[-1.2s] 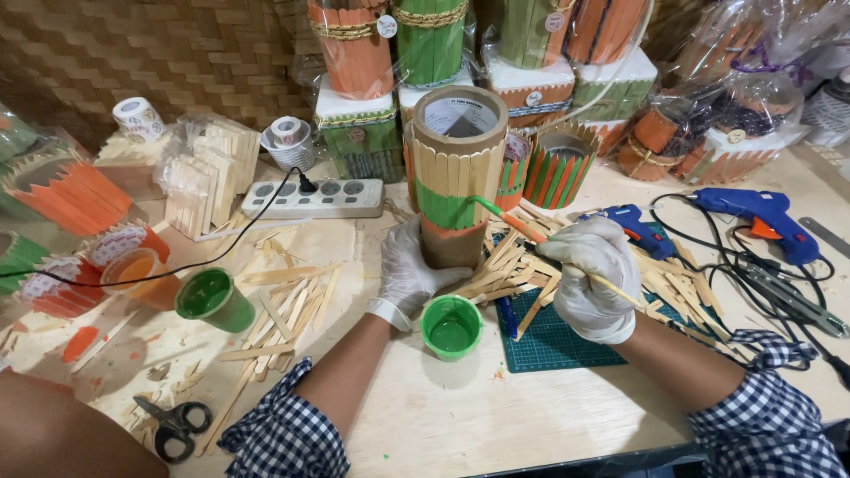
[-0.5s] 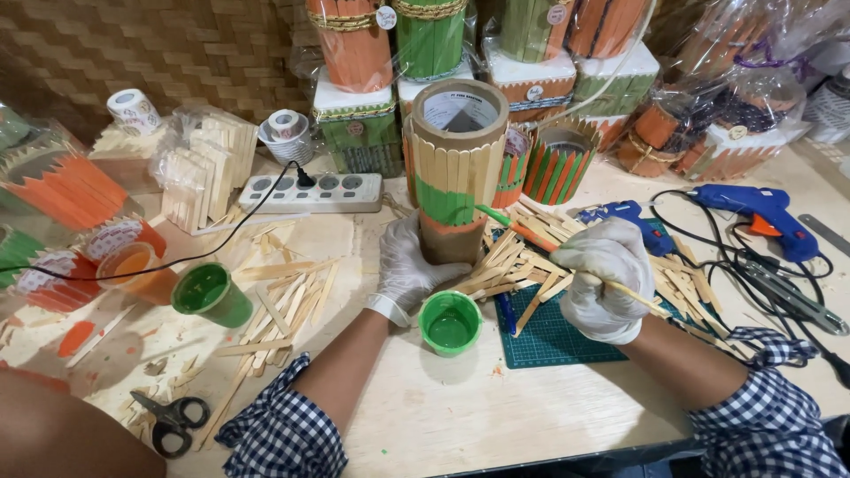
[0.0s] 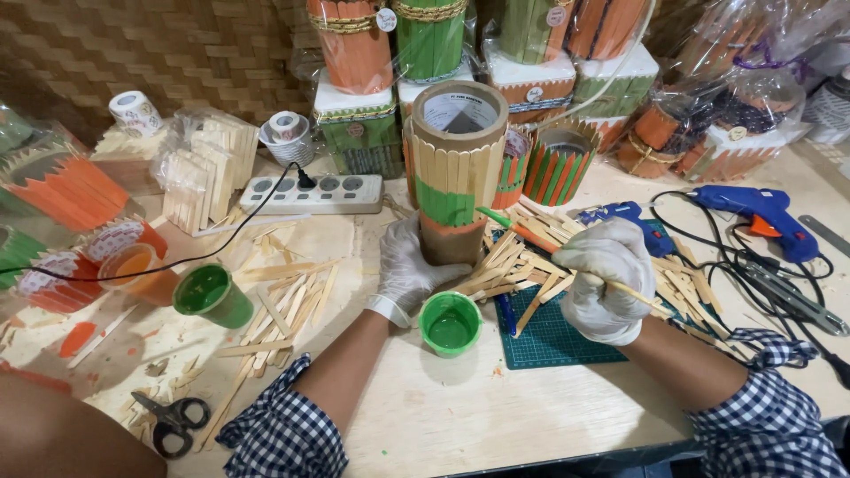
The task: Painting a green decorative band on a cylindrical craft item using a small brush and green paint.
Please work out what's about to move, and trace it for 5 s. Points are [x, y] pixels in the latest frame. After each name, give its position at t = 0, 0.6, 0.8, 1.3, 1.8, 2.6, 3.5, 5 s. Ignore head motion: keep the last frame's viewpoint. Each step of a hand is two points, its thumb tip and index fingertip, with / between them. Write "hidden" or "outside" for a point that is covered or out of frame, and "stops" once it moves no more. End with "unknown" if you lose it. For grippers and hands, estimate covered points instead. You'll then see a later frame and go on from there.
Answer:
orange-handled paintbrush with green tip: [572, 259] [565, 255] [568, 248] [566, 253] [544, 260] [549, 271] [558, 280] [697, 228]
left hand: [468, 267]/[440, 227] [467, 269]/[443, 230] [464, 266]/[439, 228] [465, 265]/[440, 229] [468, 269]/[445, 226] [467, 272]/[444, 224] [487, 274]/[431, 213] [477, 253]/[406, 232]
right hand: [583, 282]/[557, 257] [573, 279]/[549, 255] [579, 273]/[555, 247] [576, 277]/[551, 254] [546, 272]/[530, 257] [549, 286]/[532, 268] [580, 287]/[546, 279] [759, 237]/[723, 232]

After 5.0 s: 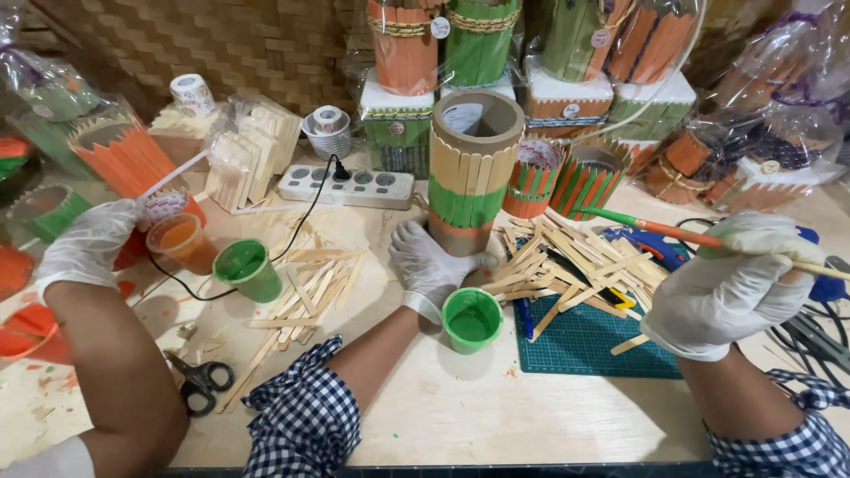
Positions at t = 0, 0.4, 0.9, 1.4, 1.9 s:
orange-handled paintbrush with green tip: [720, 244] [712, 238] [714, 242] [700, 241] [670, 244]
left hand: [499, 256]/[432, 229] [492, 253]/[417, 228] [490, 254]/[448, 222] [472, 262]/[452, 210] [496, 265]/[450, 213]
right hand: [781, 257]/[746, 251] [757, 247]/[733, 241] [752, 246]/[717, 239] [733, 243]/[703, 239] [694, 244]/[662, 241]

